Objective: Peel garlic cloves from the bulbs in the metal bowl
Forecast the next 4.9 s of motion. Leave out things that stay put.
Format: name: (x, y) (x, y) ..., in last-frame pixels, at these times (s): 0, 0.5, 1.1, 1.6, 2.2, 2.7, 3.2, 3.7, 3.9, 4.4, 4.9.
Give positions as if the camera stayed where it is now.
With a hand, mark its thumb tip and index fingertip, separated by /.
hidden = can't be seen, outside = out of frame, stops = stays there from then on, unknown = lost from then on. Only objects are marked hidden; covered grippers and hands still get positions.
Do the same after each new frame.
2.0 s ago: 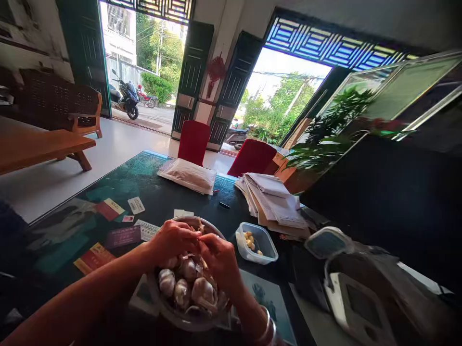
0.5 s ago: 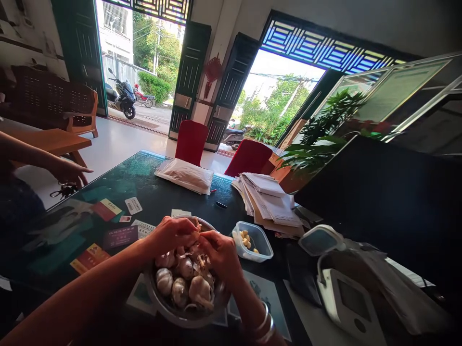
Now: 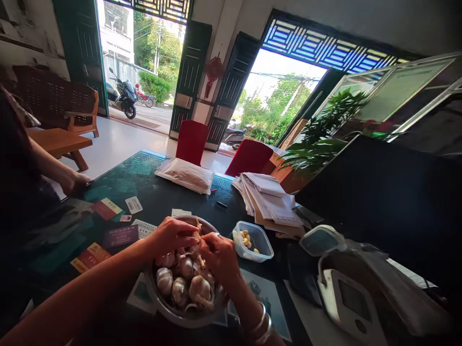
left hand: (195, 241)/(199, 233) (195, 241)/(198, 236) (193, 245)/(199, 231) (195, 241)/(200, 234) (190, 243)/(196, 236) (194, 248)/(191, 241) (194, 248)/(190, 242) (193, 246)/(189, 245) (194, 246)/(190, 243) (191, 238)/(195, 236) (193, 239)/(198, 236)
right hand: (203, 241)/(199, 248) (203, 237)/(199, 246) (202, 234)/(201, 242) (207, 237)/(204, 242) (205, 234)/(205, 243) (195, 240)/(192, 243) (195, 240)/(193, 244) (196, 242)/(194, 247) (199, 241)/(197, 246) (204, 235)/(201, 240) (199, 237)/(194, 240)

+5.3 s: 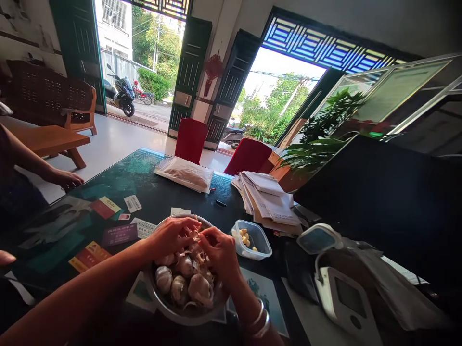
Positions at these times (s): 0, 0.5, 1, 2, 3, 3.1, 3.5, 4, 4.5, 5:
left hand: (196, 238)/(201, 228) (194, 239)/(198, 234) (193, 238)/(201, 236) (189, 230)/(198, 225) (194, 237)/(200, 239) (194, 237)/(201, 238) (192, 238)/(200, 233) (191, 234)/(197, 234) (189, 227)/(194, 225) (192, 239)/(196, 234)

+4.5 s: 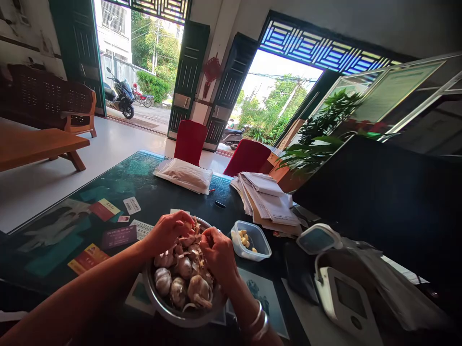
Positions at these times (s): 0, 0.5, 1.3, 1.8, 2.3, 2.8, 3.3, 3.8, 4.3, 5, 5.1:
left hand: (188, 228)/(192, 227) (191, 240)/(195, 235) (192, 240)/(195, 237) (192, 240)/(198, 229) (193, 243)/(202, 226) (192, 247)/(204, 230) (194, 232)/(199, 220) (193, 236)/(200, 217) (193, 236)/(196, 236) (193, 227)/(192, 227) (193, 228)/(192, 228)
right hand: (206, 237)/(203, 242) (199, 236)/(197, 239) (199, 238)/(194, 240) (201, 237)/(196, 243) (204, 235)/(199, 241) (208, 235)/(204, 237) (204, 233)/(199, 235) (201, 237)/(192, 232) (201, 236)/(196, 238) (197, 237)/(192, 238) (196, 237)/(191, 236)

